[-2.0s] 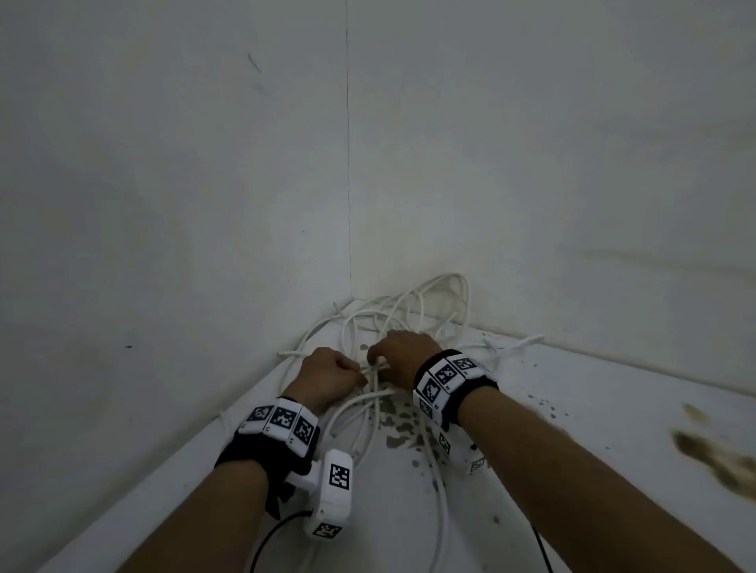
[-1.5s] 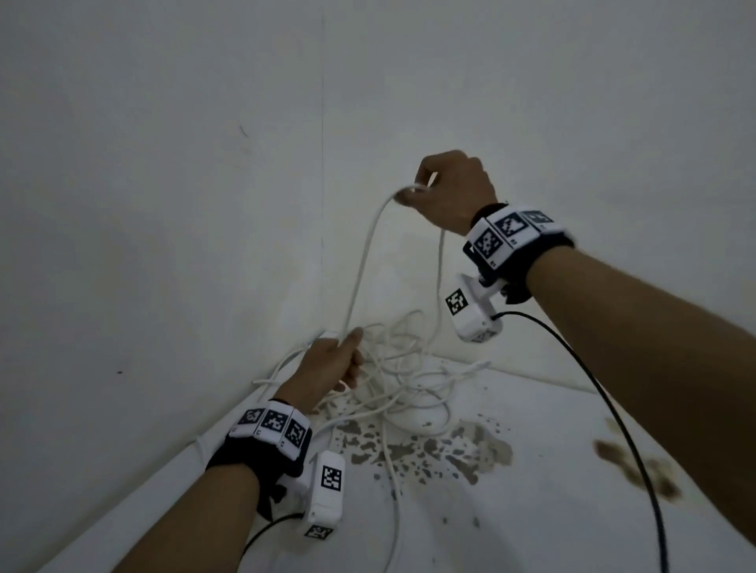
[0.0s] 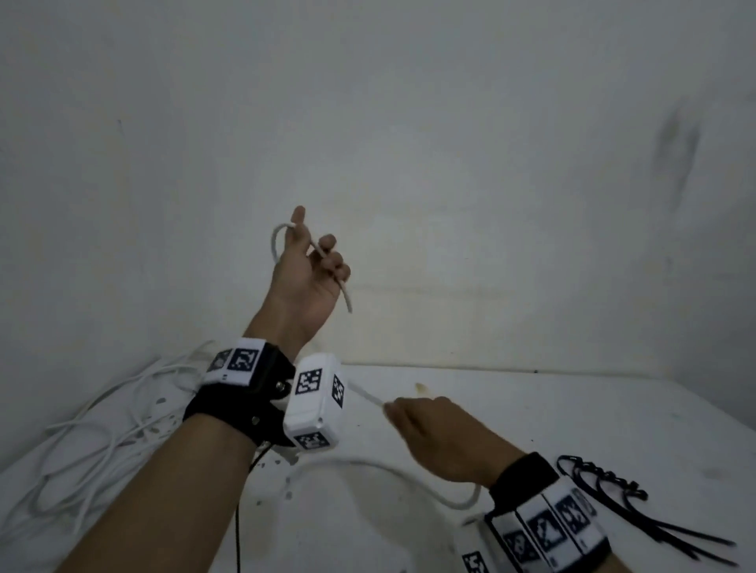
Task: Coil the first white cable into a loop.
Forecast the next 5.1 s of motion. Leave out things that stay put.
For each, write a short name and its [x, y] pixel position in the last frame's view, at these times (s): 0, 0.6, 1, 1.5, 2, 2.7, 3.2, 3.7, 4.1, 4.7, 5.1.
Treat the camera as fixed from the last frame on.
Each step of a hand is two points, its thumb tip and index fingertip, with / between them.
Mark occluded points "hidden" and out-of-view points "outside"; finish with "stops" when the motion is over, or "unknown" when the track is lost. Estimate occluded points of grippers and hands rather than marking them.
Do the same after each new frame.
short white cable: [376, 401] [424, 321] [420, 311] [374, 312] [340, 350] [379, 350] [364, 347] [365, 347] [343, 335] [325, 340] [323, 346]
left hand: [300, 225]/[307, 210] [388, 336]/[392, 360] [387, 319]/[361, 345] [329, 305]/[314, 326] [273, 331]/[265, 344] [374, 332]/[378, 353] [352, 316]/[325, 346] [354, 310]/[334, 332] [309, 307]/[299, 327] [304, 309]/[284, 328] [297, 313]/[289, 330]
right hand: [382, 404]/[412, 438] [451, 293]/[461, 323] [459, 279]/[462, 304] [424, 314]/[433, 345] [401, 363]/[399, 385] [379, 328]/[391, 336] [415, 319]/[419, 340] [414, 320]/[418, 337] [412, 352]/[394, 359] [386, 376]/[363, 355] [355, 382]/[351, 363]

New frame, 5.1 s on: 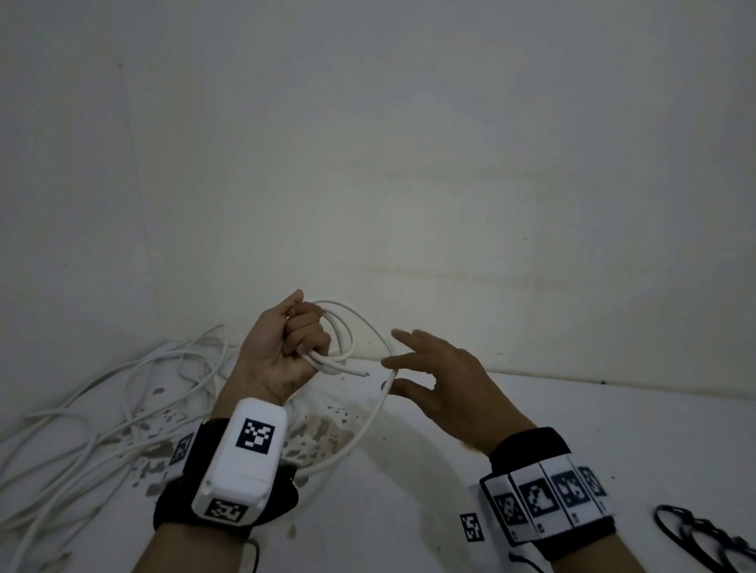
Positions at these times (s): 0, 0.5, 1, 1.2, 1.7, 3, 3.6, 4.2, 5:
short white cable: [343, 339] [342, 343] [357, 343] [373, 323] [378, 367] [396, 379] [388, 370] [393, 356] [389, 359]
left hand: [312, 295]/[300, 316] [302, 306]/[289, 325] [338, 294]/[349, 317] [363, 284]/[364, 318] [379, 304]/[376, 352] [408, 316]/[361, 344] [401, 304]/[360, 337] [387, 285]/[378, 329] [388, 304]/[371, 335]
right hand: [383, 388]/[378, 362] [384, 366]/[375, 370] [354, 379]/[379, 393] [363, 381]/[422, 408] [389, 327]/[409, 275] [425, 324]/[429, 354] [409, 319]/[418, 349] [406, 335]/[456, 337] [408, 325]/[394, 319]

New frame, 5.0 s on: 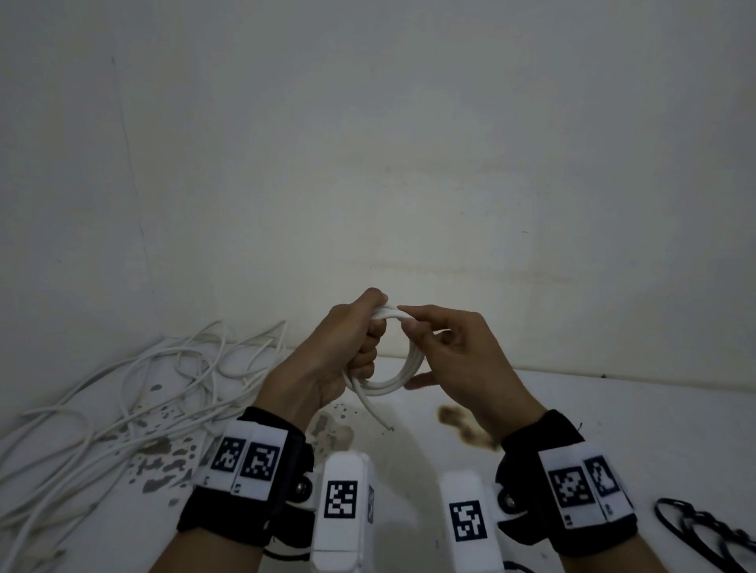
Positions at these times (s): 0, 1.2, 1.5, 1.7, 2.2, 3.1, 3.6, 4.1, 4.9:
short white cable: [386, 353] [343, 329] [363, 314] [355, 315] [357, 305] [398, 358] [422, 327] [419, 348] [412, 348]
left hand: [386, 298]/[368, 329] [337, 279]/[345, 305] [343, 265]/[364, 285] [326, 269]/[348, 285] [326, 252]/[346, 270] [382, 275]/[386, 327] [397, 289]/[416, 298] [407, 281]/[417, 317] [386, 280]/[395, 331]
right hand: [405, 318]/[391, 313] [411, 339]/[420, 349] [374, 343]/[382, 376] [359, 353]/[377, 396] [425, 290]/[409, 320] [405, 317]/[405, 342] [447, 293]/[429, 316] [432, 300]/[416, 314] [437, 306]/[430, 342]

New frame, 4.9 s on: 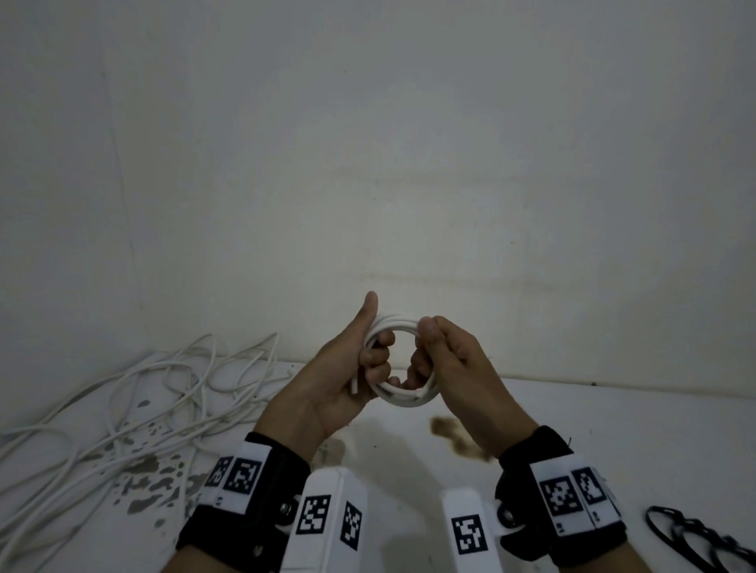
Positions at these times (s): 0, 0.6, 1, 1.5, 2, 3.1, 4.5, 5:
short white cable: [402, 360] [422, 354] [428, 348] [431, 347] [434, 339] [429, 345] [444, 337] [442, 343]
left hand: [375, 293]/[385, 343] [390, 306]/[428, 333] [398, 312]/[429, 324] [393, 304]/[430, 322] [404, 305]/[408, 320] [409, 343]/[406, 348] [410, 321]/[414, 312] [415, 338]/[415, 333]
right hand: [426, 318]/[420, 354] [436, 303]/[430, 320] [443, 299]/[423, 309] [452, 296]/[436, 308] [457, 290]/[441, 303] [437, 308]/[426, 318] [462, 291]/[441, 306] [455, 295]/[434, 310]

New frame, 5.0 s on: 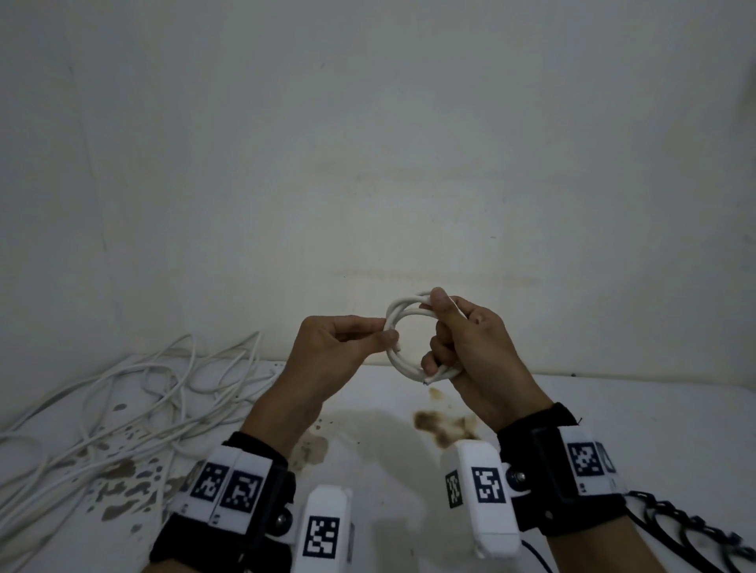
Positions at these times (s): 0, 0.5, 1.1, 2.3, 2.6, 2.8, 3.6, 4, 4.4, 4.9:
short white cable: [422, 338] [413, 355] [399, 372] [396, 377] [406, 368] [412, 376] [391, 376] [400, 370] [410, 380] [412, 379]
left hand: [395, 334]/[395, 328] [374, 330]/[397, 337] [392, 304]/[381, 355] [365, 297]/[369, 356] [385, 320]/[383, 342] [401, 322]/[397, 347] [370, 324]/[384, 348] [385, 316]/[384, 342] [407, 315]/[391, 357] [390, 308]/[394, 362]
right hand: [434, 290]/[414, 305] [422, 292]/[410, 318] [412, 302]/[406, 338] [405, 333]/[410, 364] [420, 326]/[419, 354] [416, 321]/[418, 354] [403, 308]/[407, 359] [399, 315]/[406, 352] [415, 332]/[443, 357] [419, 317]/[425, 358]

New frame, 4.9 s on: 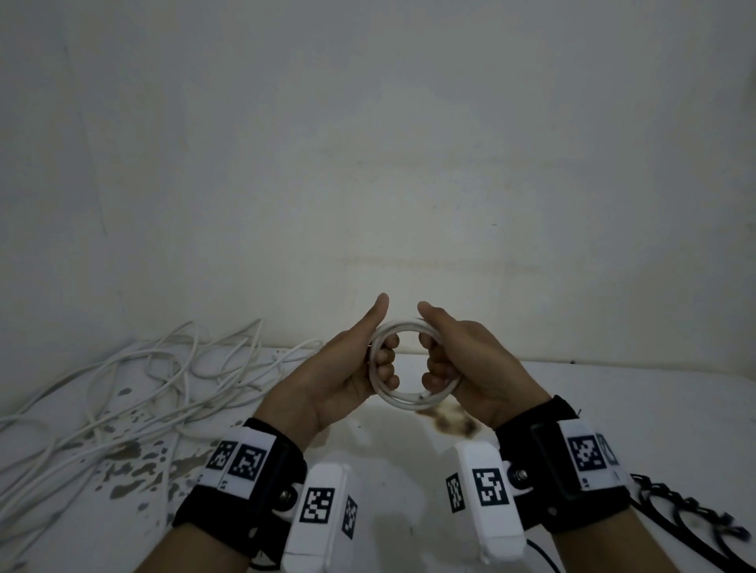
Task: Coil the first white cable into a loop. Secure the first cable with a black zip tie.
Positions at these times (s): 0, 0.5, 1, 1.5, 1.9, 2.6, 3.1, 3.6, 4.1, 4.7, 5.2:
short white cable: [412, 364] [414, 386] [410, 380] [426, 397] [508, 421] [553, 453] [474, 413] [407, 398] [413, 384] [406, 390] [400, 386]
black zip tie: hidden hidden hidden hidden hidden [646, 494] [532, 392] [426, 354] [421, 341] [401, 350] [415, 353]
left hand: [391, 293]/[394, 347] [397, 311]/[394, 359] [378, 314]/[380, 352] [403, 339]/[413, 378] [479, 360]/[492, 396] [537, 377]/[545, 423] [455, 346]/[467, 384] [400, 340]/[399, 369] [387, 333]/[408, 364] [399, 337]/[399, 351] [405, 339]/[413, 354]
right hand: [419, 303]/[425, 343] [421, 313]/[414, 362] [424, 313]/[411, 356] [517, 349]/[512, 387] [681, 454]/[708, 486] [621, 477]/[636, 475] [545, 354]/[543, 365] [431, 356]/[432, 363] [422, 353]/[430, 363] [397, 371]/[403, 366] [424, 335]/[425, 337]

